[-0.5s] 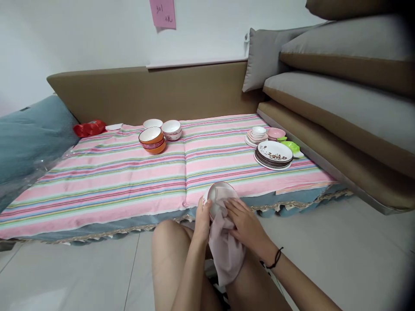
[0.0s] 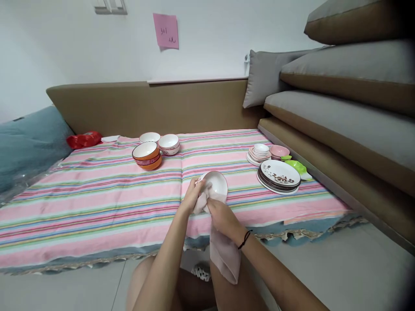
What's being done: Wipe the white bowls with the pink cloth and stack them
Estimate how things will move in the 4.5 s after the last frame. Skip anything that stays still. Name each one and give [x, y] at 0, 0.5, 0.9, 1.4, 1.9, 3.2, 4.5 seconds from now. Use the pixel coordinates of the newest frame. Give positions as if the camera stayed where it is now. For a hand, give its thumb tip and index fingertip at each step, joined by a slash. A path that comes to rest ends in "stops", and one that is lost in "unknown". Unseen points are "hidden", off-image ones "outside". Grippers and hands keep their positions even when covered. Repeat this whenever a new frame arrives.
pink cloth: [222, 238] [219, 229] [220, 230] [213, 226] [218, 226] [216, 222] [222, 220]
left hand: [205, 179]/[203, 182] [204, 177]/[204, 180] [201, 182]/[206, 182] [203, 199]/[196, 185] [205, 198]/[202, 185] [204, 198]/[203, 187] [209, 200]/[207, 186]
right hand: [209, 209]/[201, 205] [207, 212]/[202, 207] [214, 213]/[212, 204] [207, 200]/[205, 200] [214, 211]/[214, 205] [214, 219]/[218, 198] [213, 214]/[217, 193]

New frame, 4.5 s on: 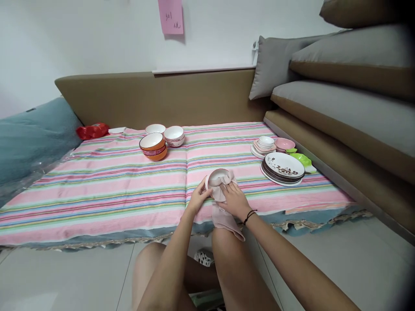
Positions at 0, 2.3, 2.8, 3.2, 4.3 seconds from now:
white bowl with red flowers: [219, 183] [216, 179] [215, 174] [206, 180] [202, 184]
pink cloth: [225, 208] [218, 205] [218, 205] [211, 210] [208, 212]
left hand: [213, 189]/[211, 176] [208, 187]/[203, 177] [209, 177]/[203, 167] [198, 177]/[197, 178] [198, 182]/[191, 179]
right hand: [216, 203]/[221, 184] [205, 189]/[208, 180] [208, 192]/[207, 179] [191, 193]/[198, 195] [203, 209]/[196, 191]

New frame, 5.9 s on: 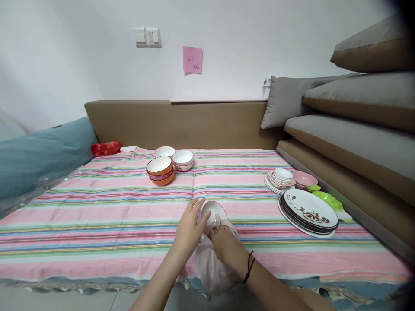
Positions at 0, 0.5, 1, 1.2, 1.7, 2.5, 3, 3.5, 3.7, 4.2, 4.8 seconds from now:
pink cloth: [215, 258] [215, 259] [214, 259] [215, 258] [215, 256] [216, 255] [216, 256] [212, 258] [218, 255] [209, 255] [207, 255]

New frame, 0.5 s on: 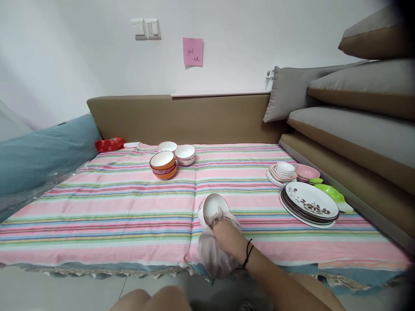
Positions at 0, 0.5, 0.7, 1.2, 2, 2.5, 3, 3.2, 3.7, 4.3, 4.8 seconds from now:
pink cloth: [217, 247] [217, 248] [218, 246] [218, 244] [219, 243] [219, 244] [215, 246] [221, 244] [212, 243] stops

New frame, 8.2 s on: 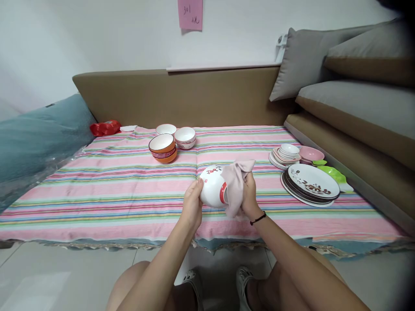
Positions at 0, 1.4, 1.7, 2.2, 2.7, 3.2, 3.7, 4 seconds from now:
white bowl with red flowers: [214, 186] [213, 178] [211, 181] [216, 182] [212, 169] [218, 169] [223, 172] [225, 172]
pink cloth: hidden [213, 172] [221, 183] [231, 187] [224, 174] [232, 175] [238, 191] [240, 190]
left hand: [203, 176]/[209, 177] [205, 174]/[206, 179] [202, 171]/[205, 174] [204, 171]/[208, 174] [201, 170]/[204, 163] [221, 195]/[224, 201] [224, 193]/[231, 192] [233, 189]/[214, 162]

